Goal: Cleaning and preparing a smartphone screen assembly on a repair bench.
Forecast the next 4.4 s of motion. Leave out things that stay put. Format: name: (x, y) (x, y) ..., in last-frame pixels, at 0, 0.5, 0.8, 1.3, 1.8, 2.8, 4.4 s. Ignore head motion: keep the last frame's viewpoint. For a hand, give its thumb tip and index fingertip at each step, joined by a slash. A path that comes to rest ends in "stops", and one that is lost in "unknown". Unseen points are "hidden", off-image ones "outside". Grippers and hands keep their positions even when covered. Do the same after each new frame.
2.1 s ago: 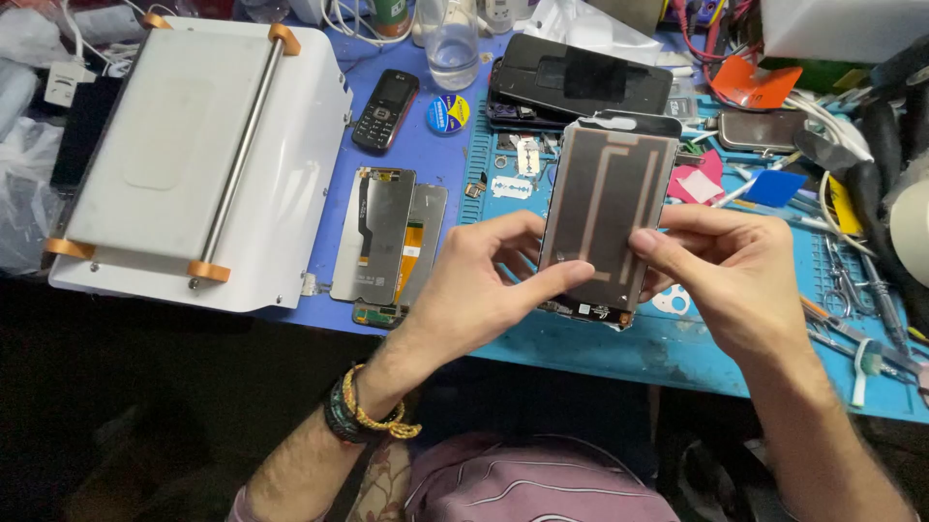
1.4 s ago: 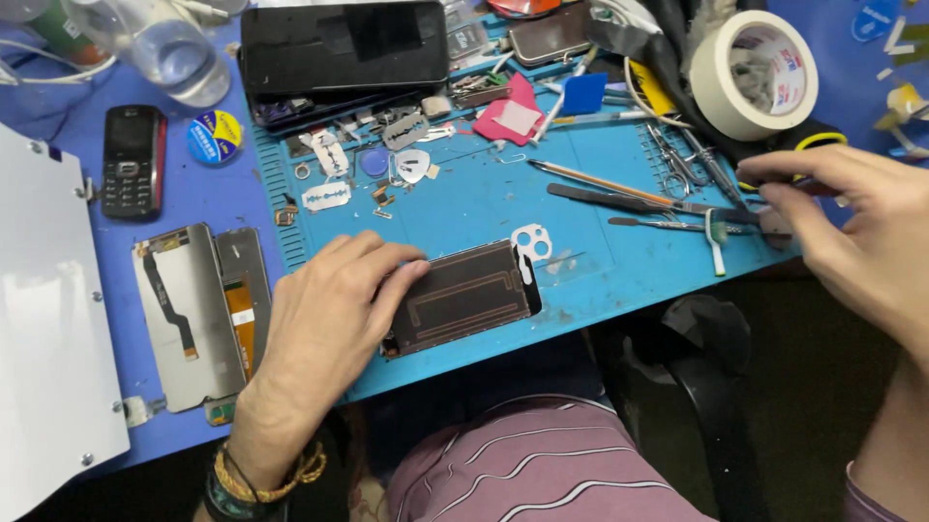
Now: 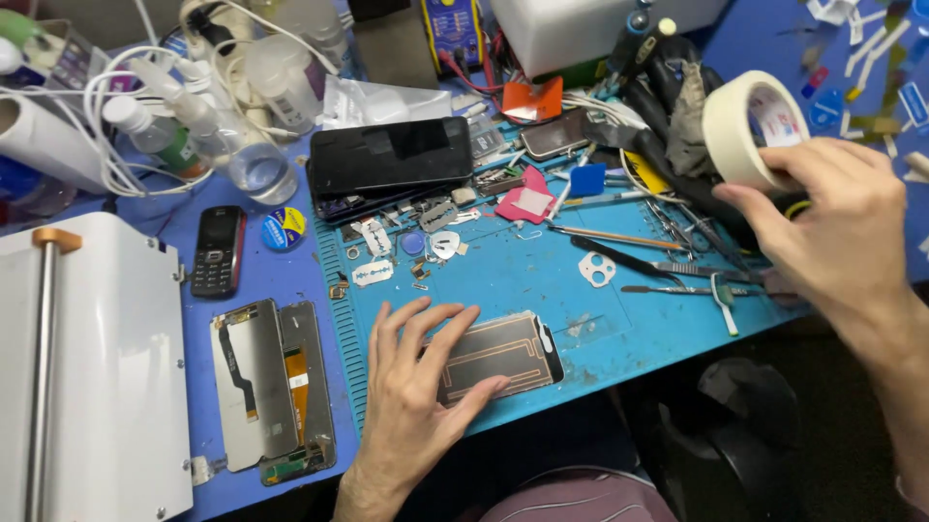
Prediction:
roll of masking tape: (758, 133) (560, 211) (571, 230) (550, 275) (574, 272) (547, 305) hidden
small piece of masking tape: hidden hidden hidden hidden (513, 308) (485, 351) (427, 355)
left hand: (506, 378)/(472, 310) (542, 268)/(501, 208) (551, 293)/(527, 198) (505, 279)/(495, 278) (505, 303)/(490, 313) (499, 347)/(490, 344) (443, 336)/(458, 335)
right hand: (720, 189)/(758, 171) (538, 282)/(556, 269) (548, 299)/(566, 287) (545, 353)/(553, 284) (538, 307)/(533, 280) (523, 337)/(513, 334) (566, 303)/(561, 245)

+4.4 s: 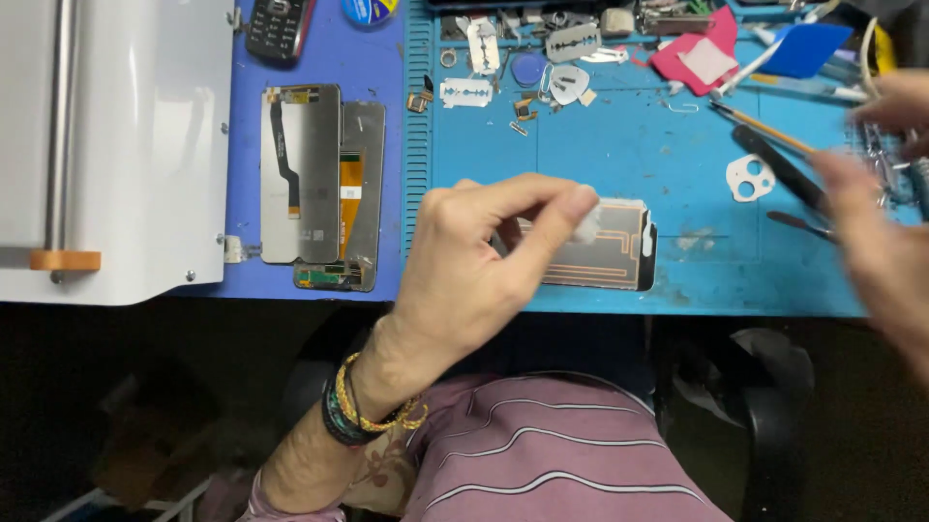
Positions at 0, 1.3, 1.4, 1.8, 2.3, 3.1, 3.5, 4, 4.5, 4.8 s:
small piece of masking tape: (586, 220) (566, 253) (566, 245) (574, 246) (566, 233) stops
orange ballpoint pen: (784, 138) (784, 138) (784, 138) (784, 138) (784, 138) (799, 132) (833, 157) (737, 140) (750, 162) (708, 152)
left hand: (586, 203)/(596, 208) (500, 235)/(505, 209) (550, 285)/(559, 250) (582, 308)/(568, 253) (583, 291)/(545, 235) (632, 344)/(593, 218) (629, 322)/(565, 216) (616, 323)/(576, 231) (604, 321)/(556, 217) (595, 321)/(556, 218)
right hand: (728, 211)/(766, 128) (585, 253)/(610, 210) (582, 247)/(608, 211) (597, 238)/(613, 191) (628, 269)/(630, 197) (866, 159)/(852, 127) (769, 163)/(790, 152) (678, 221)/(750, 98) (743, 167)/(697, 187) (636, 189)/(677, 159)

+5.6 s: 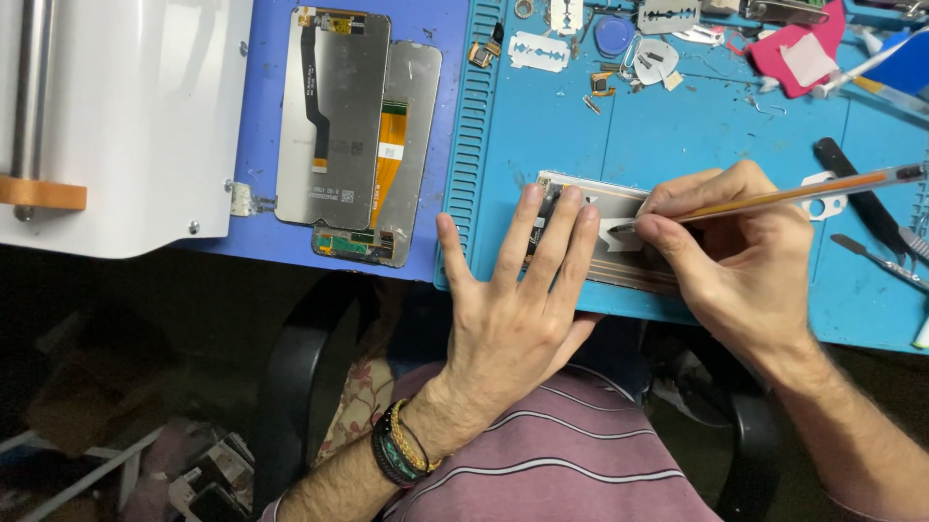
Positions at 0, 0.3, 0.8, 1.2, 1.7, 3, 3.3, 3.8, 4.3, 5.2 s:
phone screen assembly with copper-lined back: (615, 236) (615, 236) (615, 236) (615, 236) (615, 236) (615, 236) (615, 236) (615, 236) (617, 257) (479, 259)
small piece of masking tape: (618, 235) (618, 235) (618, 235) (618, 235) (618, 235) (618, 235) (618, 235) (618, 235) (618, 235) (467, 284)
orange ballpoint pen: (777, 199) (773, 203) (781, 202) (784, 206) (784, 201) (805, 198) (806, 201) (867, 175) (918, 153) hidden
left hand: (586, 322)/(594, 210) (586, 321)/(593, 211) (584, 324)/(592, 212) (586, 324)/(594, 212) (585, 324)/(594, 212) (586, 323)/(592, 210) (587, 323)/(594, 210) (645, 354)/(598, 214) (604, 304)/(578, 191) (485, 425)/(348, 175)
right hand: (643, 213)/(667, 213) (640, 212)/(670, 211) (650, 212)/(680, 212) (651, 220)/(679, 219) (654, 218)/(680, 220) (677, 214)/(711, 215) (673, 215)/(708, 215) unknown

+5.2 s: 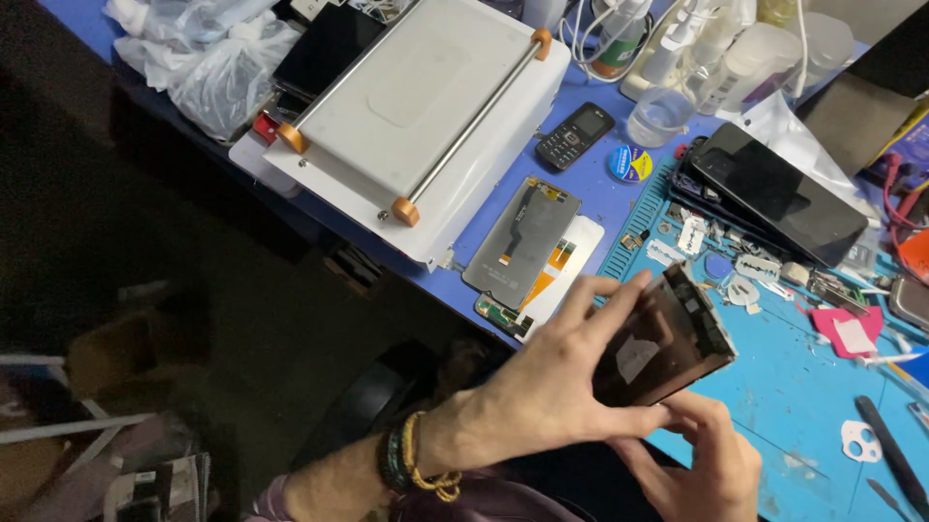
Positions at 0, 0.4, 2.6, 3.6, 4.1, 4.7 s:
phone screen assembly with copper-lined back: (660, 341) (436, 29) hidden hidden hidden (451, 77)
small piece of masking tape: (636, 357) (420, 50) hidden hidden hidden (428, 71)
left hand: (666, 411)/(647, 264) (464, 88)/outside (482, 71)/(473, 69) (500, 93)/(498, 12) (506, 101)/(487, 53) (559, 217)/(567, 182)
right hand: (628, 431)/(667, 400) (693, 405)/(701, 388) (389, 291)/(374, 237) (709, 438)/(699, 422) (719, 443)/(705, 428) (709, 390)/(701, 387)

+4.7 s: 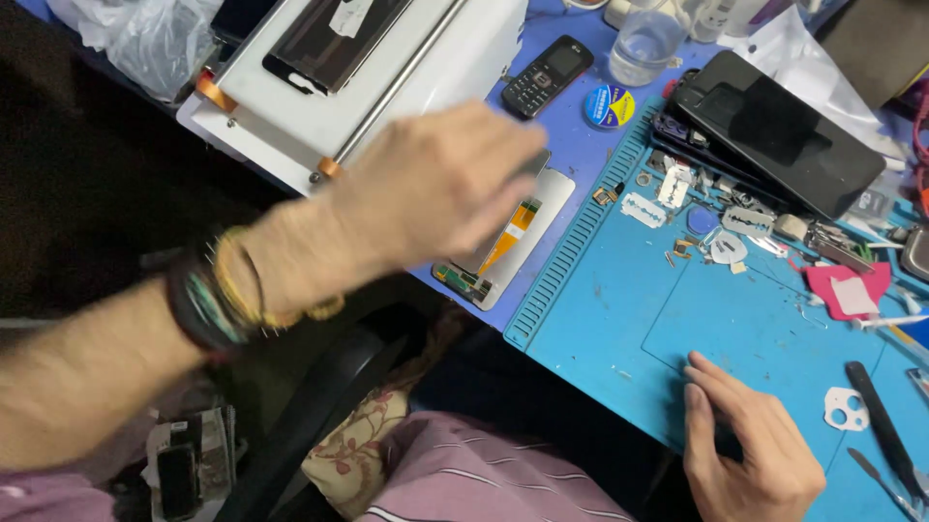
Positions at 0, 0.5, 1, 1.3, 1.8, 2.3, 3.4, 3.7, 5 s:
grey LCD panel with black flex cable: (508, 210) (499, 192) (512, 197) (536, 214) (515, 223) stops
left hand: (524, 182)/(531, 139) (516, 254)/(521, 212) (499, 250)/(519, 198) (514, 261)/(535, 254) (385, 49)/outside (433, 34)/outside (436, 29)/outside (441, 22)/outside (399, 28)/(438, 45)
right hand: (700, 373)/(690, 371) (697, 382)/(687, 381) (701, 380)/(689, 379) (701, 380)/(691, 378) (700, 374)/(692, 358) (681, 389)/(678, 364) (699, 358)/(686, 345) (695, 402)/(685, 392) (693, 371)/(689, 364)

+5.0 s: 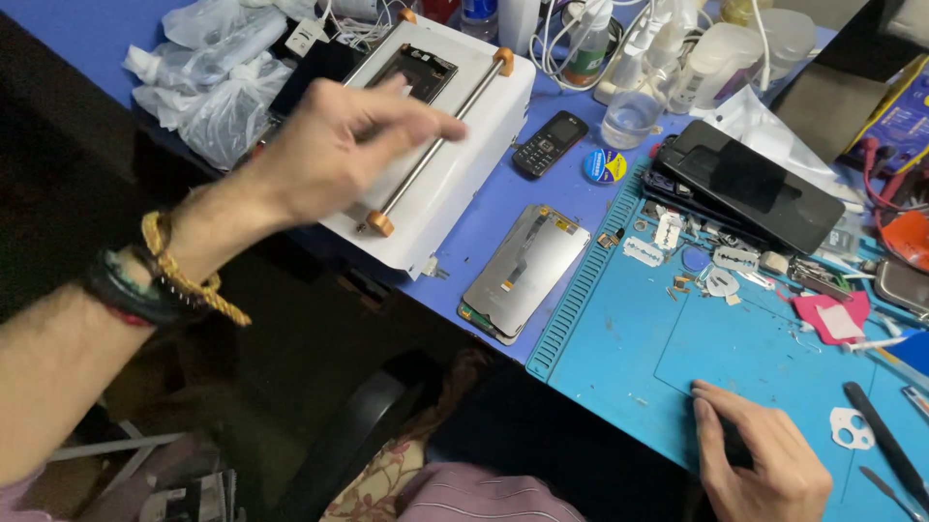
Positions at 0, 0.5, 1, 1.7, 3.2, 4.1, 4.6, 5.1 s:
left hand: (432, 128)/(458, 136) (407, 165)/(412, 89) (403, 150)/(414, 85) (441, 127)/(436, 36) (616, 465)/(619, 466) (641, 521)/outside (633, 511)/(636, 515) outside
right hand: (700, 395)/(696, 389) (698, 407)/(697, 404) (706, 400)/(712, 402) (685, 406)/(674, 394) outside unknown

